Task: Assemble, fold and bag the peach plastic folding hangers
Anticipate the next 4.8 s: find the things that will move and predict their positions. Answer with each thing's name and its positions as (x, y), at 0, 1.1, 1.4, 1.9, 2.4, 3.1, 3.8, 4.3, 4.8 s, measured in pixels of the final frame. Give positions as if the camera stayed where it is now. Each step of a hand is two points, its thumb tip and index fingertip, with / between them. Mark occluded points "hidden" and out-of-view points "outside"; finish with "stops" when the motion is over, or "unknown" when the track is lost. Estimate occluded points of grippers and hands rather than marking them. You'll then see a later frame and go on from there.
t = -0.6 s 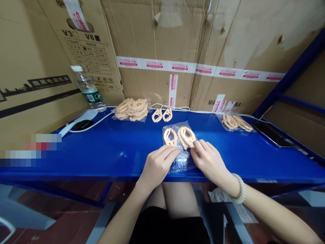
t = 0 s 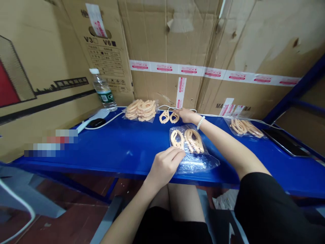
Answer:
peach folding hanger: hidden (213, 141) (210, 177) (196, 163) (187, 151) hidden hidden hidden hidden
peach folding hanger: (165, 117) (165, 117) (165, 117) (165, 117) (165, 117) (164, 118) (183, 115) (203, 170) (194, 142)
left hand: (181, 155)/(186, 155) (182, 151)/(185, 152) (183, 148)/(188, 143) (187, 144)/(186, 147) (186, 144)/(184, 147) (185, 145)/(188, 148) (182, 145)/(187, 146) (186, 143)/(188, 141) (187, 148)/(186, 150)

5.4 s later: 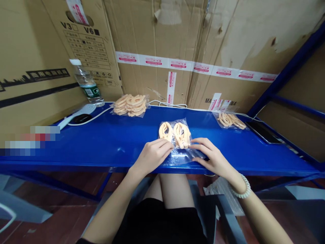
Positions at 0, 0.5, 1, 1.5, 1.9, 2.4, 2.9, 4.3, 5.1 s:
clear plastic bag of hangers: (176, 141) (175, 148) (174, 147) (174, 146) (174, 145) (174, 145) (174, 145) (175, 144) (174, 152)
left hand: (171, 148)/(172, 150) (171, 163)/(174, 165) (174, 186)/(174, 163) (167, 153)/(168, 161) (163, 147)/(163, 154) (163, 147)/(162, 154) (162, 153)/(168, 152) (161, 173)/(169, 155) (161, 167)/(168, 161)
right hand: (194, 157)/(190, 149) (198, 164)/(195, 167) (197, 156)/(194, 158) (194, 145)/(194, 154) (191, 141)/(193, 150) (191, 141)/(191, 142) (192, 144)/(190, 144) (184, 164)/(178, 143) (188, 166)/(177, 155)

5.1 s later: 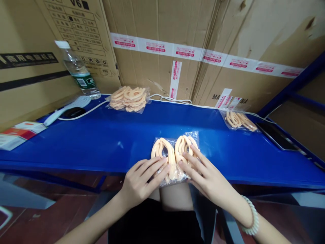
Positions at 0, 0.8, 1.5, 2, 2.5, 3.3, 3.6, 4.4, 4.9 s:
clear plastic bag of hangers: (175, 157) (200, 166) (250, 112) (240, 121) (242, 120) (241, 118) stops
clear plastic bag of hangers: (128, 96) (128, 96) (128, 96) (128, 96) (128, 96) (128, 96) (132, 94) (138, 89) (176, 111)
bunch of peach folding hangers: hidden hidden hidden hidden hidden hidden hidden (139, 89) (177, 113)
left hand: (160, 174)/(169, 168) (188, 171)/(188, 165) (247, 104)/(243, 104) (236, 110)/(233, 112) (231, 116)/(224, 116) (115, 90)/(110, 88) (118, 91)/(113, 91) (133, 93)/(128, 83) (172, 124)/(173, 111)
right hand: (191, 174)/(178, 162) (218, 171)/(202, 164) (253, 103)/(248, 104) (240, 114)/(240, 115) (246, 105)/(248, 110) (155, 89)/(155, 92) (141, 85)/(143, 89) (147, 89)/(148, 89) (190, 117)/(188, 114)

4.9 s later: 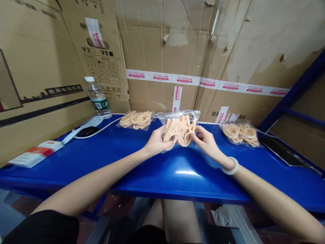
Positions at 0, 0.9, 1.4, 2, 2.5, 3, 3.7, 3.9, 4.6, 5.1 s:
clear plastic bag of hangers: (178, 129) (176, 149) (177, 148) (178, 141) (183, 138) (183, 127) (178, 118) (177, 114) (143, 110) (142, 114)
bunch of peach folding hangers: (179, 130) (175, 148) (176, 147) (176, 139) (184, 139) (185, 135) (189, 141) (189, 141) (191, 144) (193, 144)
left hand: (175, 141)/(175, 128) (164, 137)/(159, 140) (168, 136)/(163, 137) (168, 130)/(167, 126) (177, 124)/(181, 115) (178, 114)/(186, 106) (171, 106)/(186, 101) (169, 101)/(185, 96) (127, 104)/(130, 101) (198, 164)/(208, 153)
right hand: (191, 134)/(189, 131) (205, 143)/(201, 150) (201, 147)/(195, 150) (198, 142)/(194, 141) (197, 139)/(195, 139) (195, 138)/(192, 132) (196, 138)/(192, 131) (196, 138)/(192, 130) (197, 135)/(195, 130) (207, 127)/(204, 127)

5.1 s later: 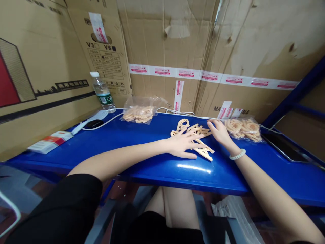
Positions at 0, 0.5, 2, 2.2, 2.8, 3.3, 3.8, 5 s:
bunch of peach folding hangers: (193, 137) (185, 121) (179, 117) stops
peach folding hanger: hidden hidden (184, 131) (186, 132) (188, 135) (185, 134) (182, 131) (177, 150)
left hand: (197, 157)/(207, 147) (188, 126)/(193, 119) (178, 130)/(178, 130) (178, 137)/(181, 125) (183, 137)/(184, 133) (181, 131)/(181, 129) (179, 127)/(177, 129) (186, 140)/(186, 147)
right hand: (208, 121)/(206, 121) (207, 123)/(204, 125) (190, 133)/(189, 132) (191, 133)/(192, 132) (193, 132)/(194, 125) (194, 130)/(196, 132) (197, 127)/(199, 130) (190, 138)/(188, 141)

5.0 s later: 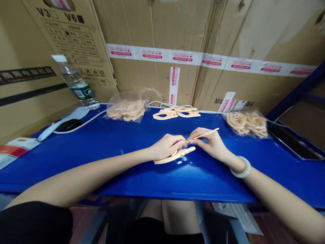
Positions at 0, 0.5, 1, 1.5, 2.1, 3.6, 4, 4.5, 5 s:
peach folding hanger: (174, 155) (175, 156) (170, 144) (170, 140) (171, 139) (177, 133) (175, 132) (171, 130) (171, 130)
small peach hanger hook: (202, 135) (204, 146) (208, 124) (207, 130) (205, 128) (205, 128) (205, 128) (206, 130) (207, 131)
peach hanger arm piece: hidden hidden hidden hidden hidden (208, 130) (211, 128) (205, 123) (199, 129)
left hand: (185, 141)/(186, 149) (186, 142)/(183, 152) (183, 131)/(186, 136) (174, 125)/(181, 126) (168, 115)/(181, 123) (181, 127)/(179, 135) (175, 125)/(172, 132) (170, 124)/(170, 129) (171, 124)/(171, 130)
right hand: (191, 140)/(188, 143) (194, 144)/(189, 149) (204, 132)/(201, 125) (210, 131)/(208, 128) (178, 157)/(174, 155) (189, 140)/(190, 144) (190, 139)/(190, 145) (202, 132)/(199, 135) (208, 136)/(205, 134)

